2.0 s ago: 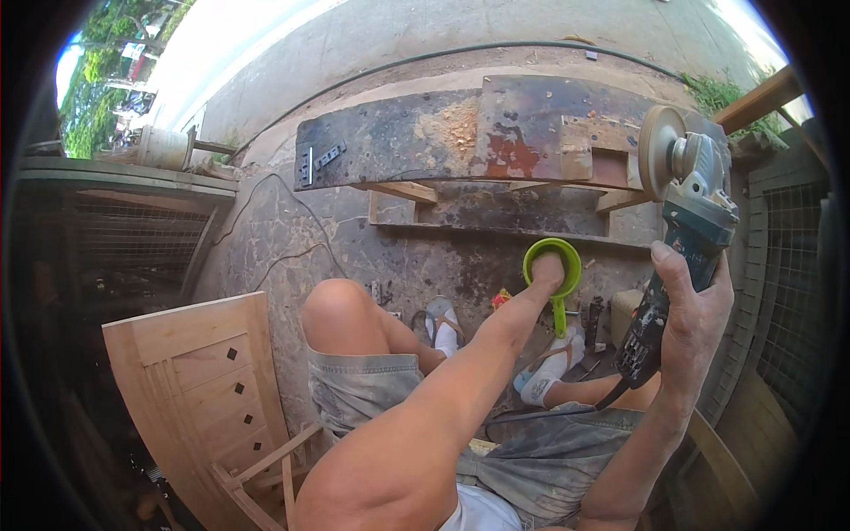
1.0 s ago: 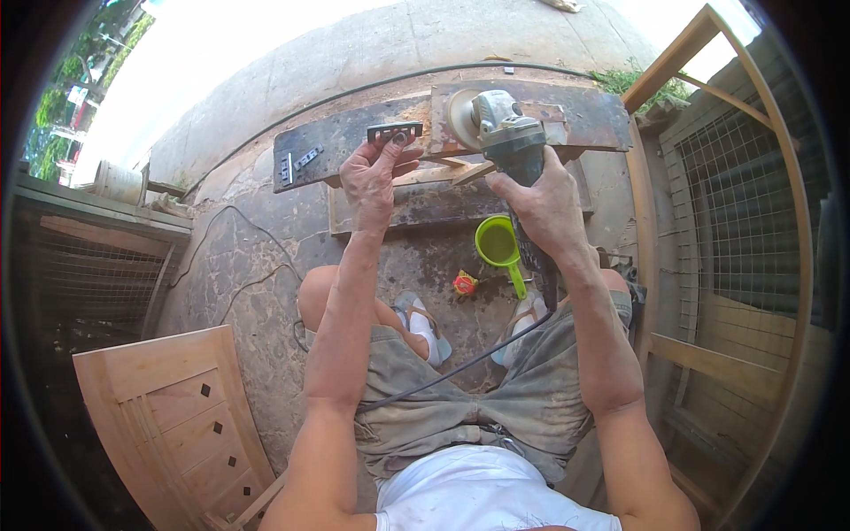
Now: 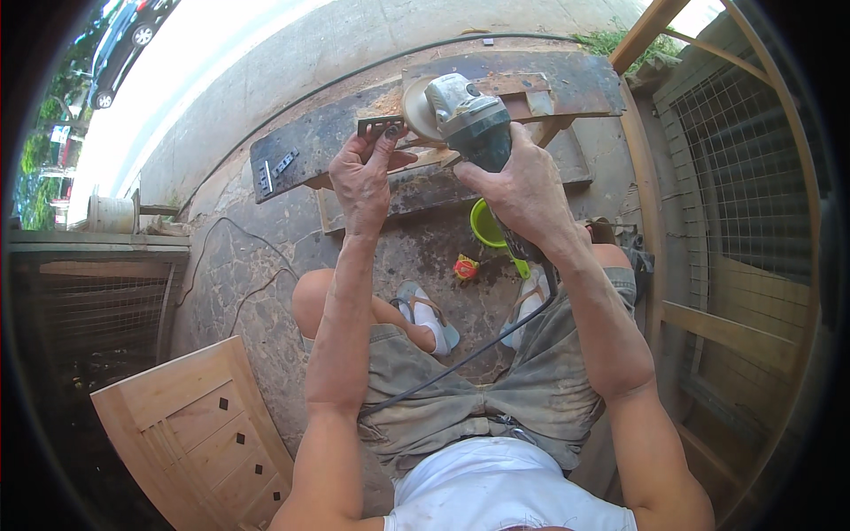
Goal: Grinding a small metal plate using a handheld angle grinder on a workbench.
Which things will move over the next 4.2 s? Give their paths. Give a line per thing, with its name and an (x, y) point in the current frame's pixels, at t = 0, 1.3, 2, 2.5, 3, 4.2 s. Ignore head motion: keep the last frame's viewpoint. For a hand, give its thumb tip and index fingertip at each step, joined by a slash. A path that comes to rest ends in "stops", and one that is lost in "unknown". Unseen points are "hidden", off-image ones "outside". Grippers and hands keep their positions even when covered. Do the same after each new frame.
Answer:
teal angle grinder: (475, 133) (468, 134) (475, 134) (493, 132) (476, 135) (467, 139)
small slotted metal plate: (382, 126) (396, 139) (394, 131) (372, 123) (386, 128) (395, 138)
left hand: (392, 130)/(391, 122) (414, 137)/(416, 125) (410, 134)/(411, 125) (381, 128)/(380, 121) (397, 131)/(395, 123) (411, 139)/(414, 129)

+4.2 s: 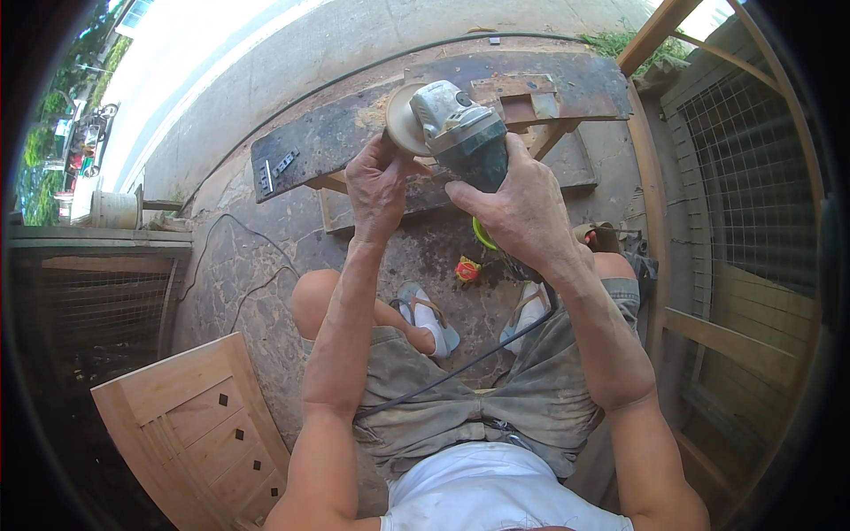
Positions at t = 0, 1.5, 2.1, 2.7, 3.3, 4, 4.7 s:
teal angle grinder: (467, 143) (526, 122) (527, 122) stops
small slotted metal plate: (394, 141) (355, 123) (366, 126) (364, 136) (360, 126) (351, 125) (367, 133)
left hand: (411, 142)/(414, 131) (351, 135)/(359, 113) (356, 138)/(370, 117) (348, 145)/(368, 126) (350, 137)/(369, 112) (337, 140)/(349, 109) (357, 134)/(363, 135)
right hand: (460, 187)/(490, 156) (508, 155)/(534, 139) (508, 157)/(533, 139) (516, 153)/(539, 138) stops

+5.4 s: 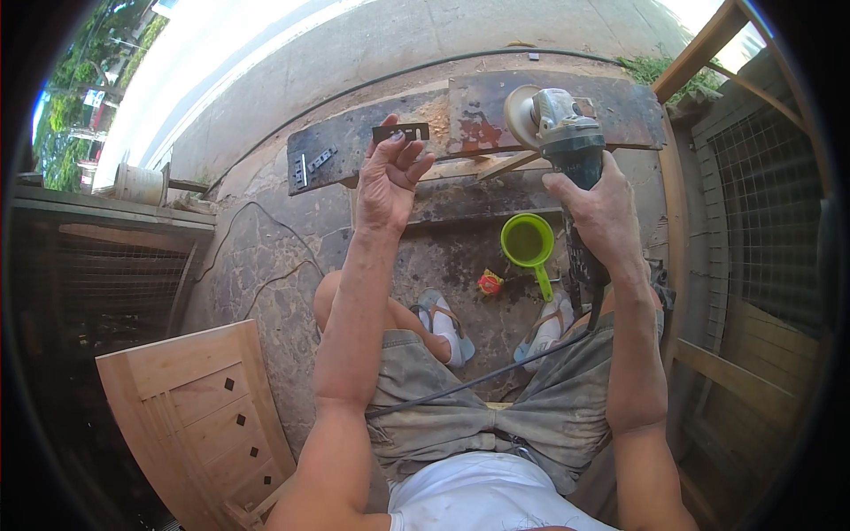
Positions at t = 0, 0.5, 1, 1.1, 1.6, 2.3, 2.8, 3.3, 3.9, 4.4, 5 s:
teal angle grinder: (571, 147) (573, 146) (595, 145) (619, 151) (711, 210) (715, 230) (706, 211) (698, 197) (695, 208) (693, 205) (692, 198)
small slotted metal plate: (401, 133) (411, 139) (458, 153) (479, 162) (609, 113) (626, 118) stops
small slotted metal plate: hidden hidden hidden hidden hidden hidden hidden (565, 268) (513, 222) hidden hidden
left hand: (394, 140)/(393, 119) (408, 141)/(407, 127) (441, 153)/(435, 140) (471, 157)/(462, 145) (605, 108)/(603, 94) (563, 280)/(561, 278) (563, 278)/(561, 280) (561, 269)/(560, 269) (517, 231)/(515, 229) (525, 253)/(514, 247) (523, 247)/(520, 248)
right hand: (554, 178)/(575, 166) (557, 175)/(575, 164) (579, 156)/(588, 141) (607, 155)/(605, 146) (735, 188)/(705, 183) (738, 205)/(711, 197) (727, 188)/(705, 188) (714, 175)/(693, 177) (714, 178)/(692, 181) (710, 177)/(689, 180) (704, 171)/(685, 177)

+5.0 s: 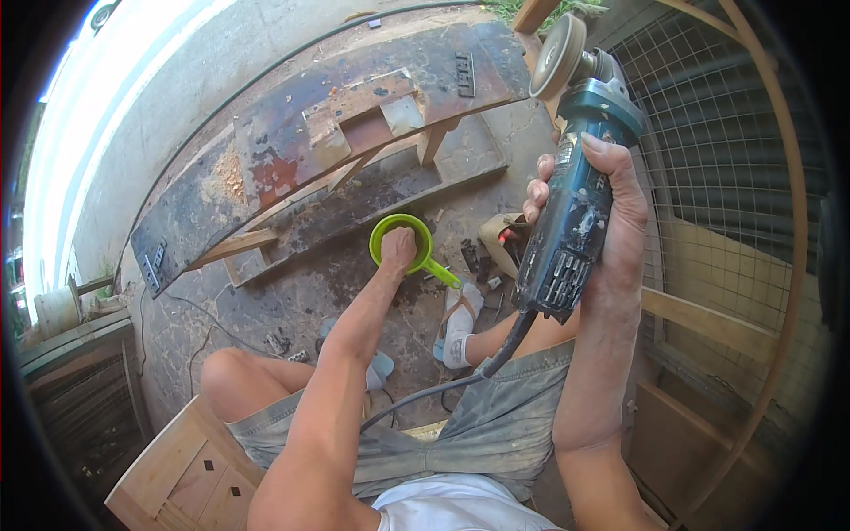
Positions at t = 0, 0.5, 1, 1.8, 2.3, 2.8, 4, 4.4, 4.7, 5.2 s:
teal angle grinder: (582, 179) (579, 176) (574, 171) (492, 144) (315, 194) (291, 210) hidden (289, 222) stops
small slotted metal plate: hidden hidden hidden (290, 201) (193, 222) (196, 225) (215, 220) (219, 221) stops
left hand: (410, 239)/(408, 240) (403, 239)/(400, 237) (406, 240)/(400, 236) (289, 211)/(299, 198) (191, 233)/(195, 211) (199, 232)/(204, 212) (224, 226)/(231, 203) (230, 225)/(236, 200) stops
right hand: (598, 139)/(568, 144) (589, 143)/(559, 153) (578, 143)/(552, 153) (468, 138)/(470, 134) (305, 266)/(341, 197) (298, 278)/(335, 203) unknown

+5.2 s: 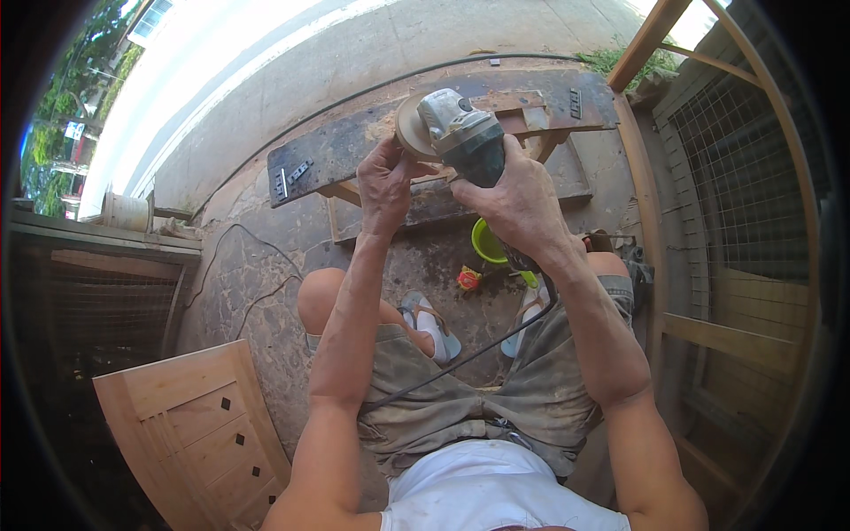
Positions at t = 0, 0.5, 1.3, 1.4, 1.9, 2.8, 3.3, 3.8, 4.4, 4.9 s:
teal angle grinder: (470, 142) (471, 142) (478, 144) stops
small slotted metal plate: (400, 143) (398, 139) (390, 134) (390, 133) (382, 131) (389, 133) (393, 132) (395, 134) stops
left hand: (414, 143)/(419, 133) (411, 143)/(417, 131) (396, 139)/(398, 130) (395, 139)/(396, 130) (384, 135)/(385, 128) (392, 138)/(393, 127) (396, 136)/(396, 129) (397, 139)/(399, 130) (406, 141)/(406, 128) (406, 141)/(407, 128)
right hand: (463, 185)/(491, 155) (465, 183)/(493, 155) (470, 183)/(498, 158) (471, 183)/(499, 158) (480, 177)/(510, 155) (473, 180)/(500, 152) stops

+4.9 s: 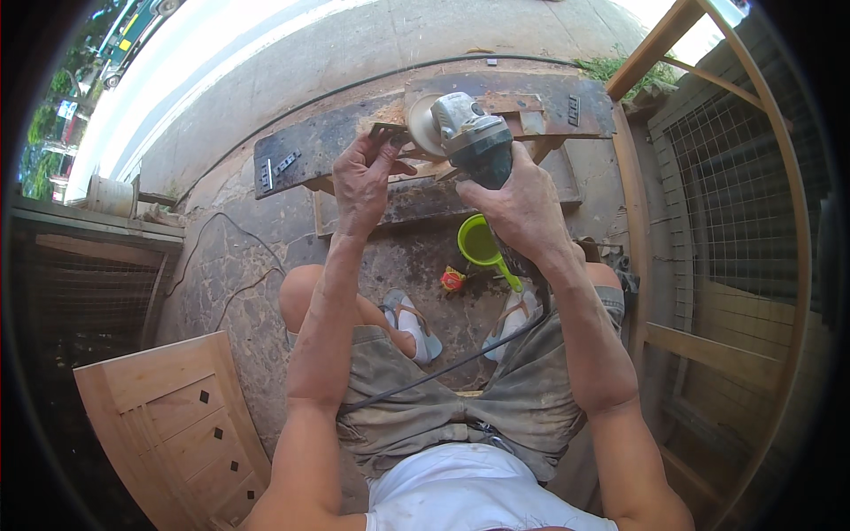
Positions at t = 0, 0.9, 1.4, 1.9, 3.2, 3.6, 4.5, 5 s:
left hand: (397, 138)/(399, 125) (401, 139)/(403, 128) (406, 141)/(411, 130) (408, 144)/(414, 133) (404, 142)/(409, 130) (397, 138)/(398, 128) (383, 132)/(384, 124) (384, 134)/(386, 125)

